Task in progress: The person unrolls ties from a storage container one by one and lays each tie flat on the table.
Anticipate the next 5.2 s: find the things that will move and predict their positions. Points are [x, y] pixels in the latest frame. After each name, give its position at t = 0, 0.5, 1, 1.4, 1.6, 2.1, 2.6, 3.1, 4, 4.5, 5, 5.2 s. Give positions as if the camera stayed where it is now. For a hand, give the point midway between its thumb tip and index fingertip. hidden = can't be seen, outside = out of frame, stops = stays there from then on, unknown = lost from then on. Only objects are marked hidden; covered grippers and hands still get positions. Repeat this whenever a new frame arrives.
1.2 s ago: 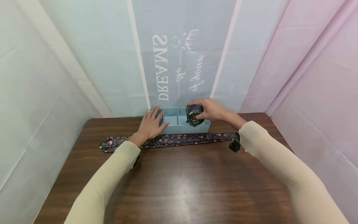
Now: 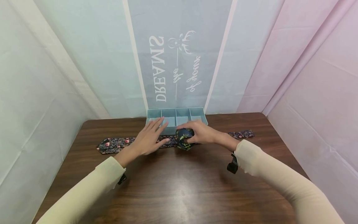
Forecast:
navy tie with green floral pattern: [185, 139] [182, 147] [182, 151] [183, 153] [183, 153] [185, 155] [187, 154] stops
left hand: [170, 131] [170, 140] [169, 146] [173, 153] [174, 154] [178, 158] [181, 161] [182, 163] [177, 164] [177, 162] [175, 160] [175, 158]
right hand: [182, 136] [180, 143] [181, 147] [182, 150] [183, 150] [184, 153] [184, 154] [186, 154] [196, 152] stops

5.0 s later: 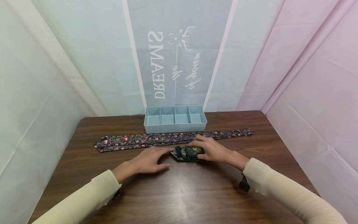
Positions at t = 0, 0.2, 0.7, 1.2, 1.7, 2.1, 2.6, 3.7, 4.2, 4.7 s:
left hand: [174, 158] [174, 156] [174, 153] [180, 156] [186, 157] [187, 159] [183, 158] [172, 158] stops
right hand: [194, 152] [194, 152] [193, 153] [193, 152] [193, 152] [194, 152] [195, 153] [199, 154] [204, 154] [204, 154]

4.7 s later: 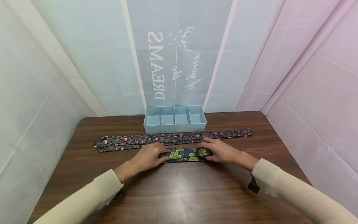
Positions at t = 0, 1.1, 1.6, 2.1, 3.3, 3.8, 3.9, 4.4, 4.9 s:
left hand: [171, 156] [190, 158] [189, 157] [187, 158] [175, 158] [171, 158] [169, 158] [167, 159] [173, 157]
right hand: [203, 154] [200, 154] [200, 154] [201, 153] [214, 151] [218, 152] stops

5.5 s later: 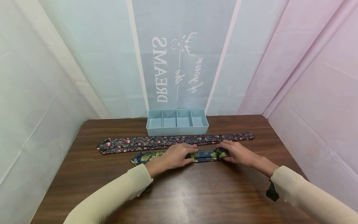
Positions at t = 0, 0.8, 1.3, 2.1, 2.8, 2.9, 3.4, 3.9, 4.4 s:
navy tie with green floral pattern: [197, 156] [199, 156] [194, 156] [186, 156] [185, 157] [185, 157] [199, 156] stops
left hand: [200, 157] [200, 159] [194, 159] [184, 159] [182, 159] [184, 158] [200, 160] [200, 160] [197, 160]

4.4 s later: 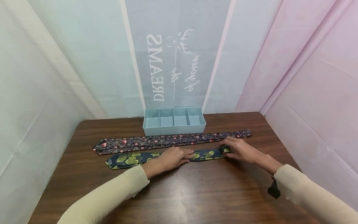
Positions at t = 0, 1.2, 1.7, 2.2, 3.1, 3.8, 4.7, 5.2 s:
navy tie with green floral pattern: [196, 156] [183, 156] [181, 156] [181, 156] [172, 157] [171, 157] stops
left hand: [195, 159] [181, 159] [179, 159] [181, 160] [199, 160] [198, 159] [194, 159] [195, 160]
right hand: [225, 151] [224, 152] [229, 152] [231, 152] [230, 153] [236, 150] [242, 150] [246, 150]

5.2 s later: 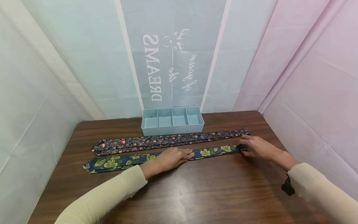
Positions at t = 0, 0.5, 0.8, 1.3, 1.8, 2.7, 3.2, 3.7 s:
left hand: [193, 159] [193, 159] [192, 159] [198, 157] [216, 155] [217, 156] [215, 156] [211, 157]
right hand: [244, 149] [247, 149] [248, 148] [248, 149] [247, 149] [250, 149] [254, 149] [256, 150]

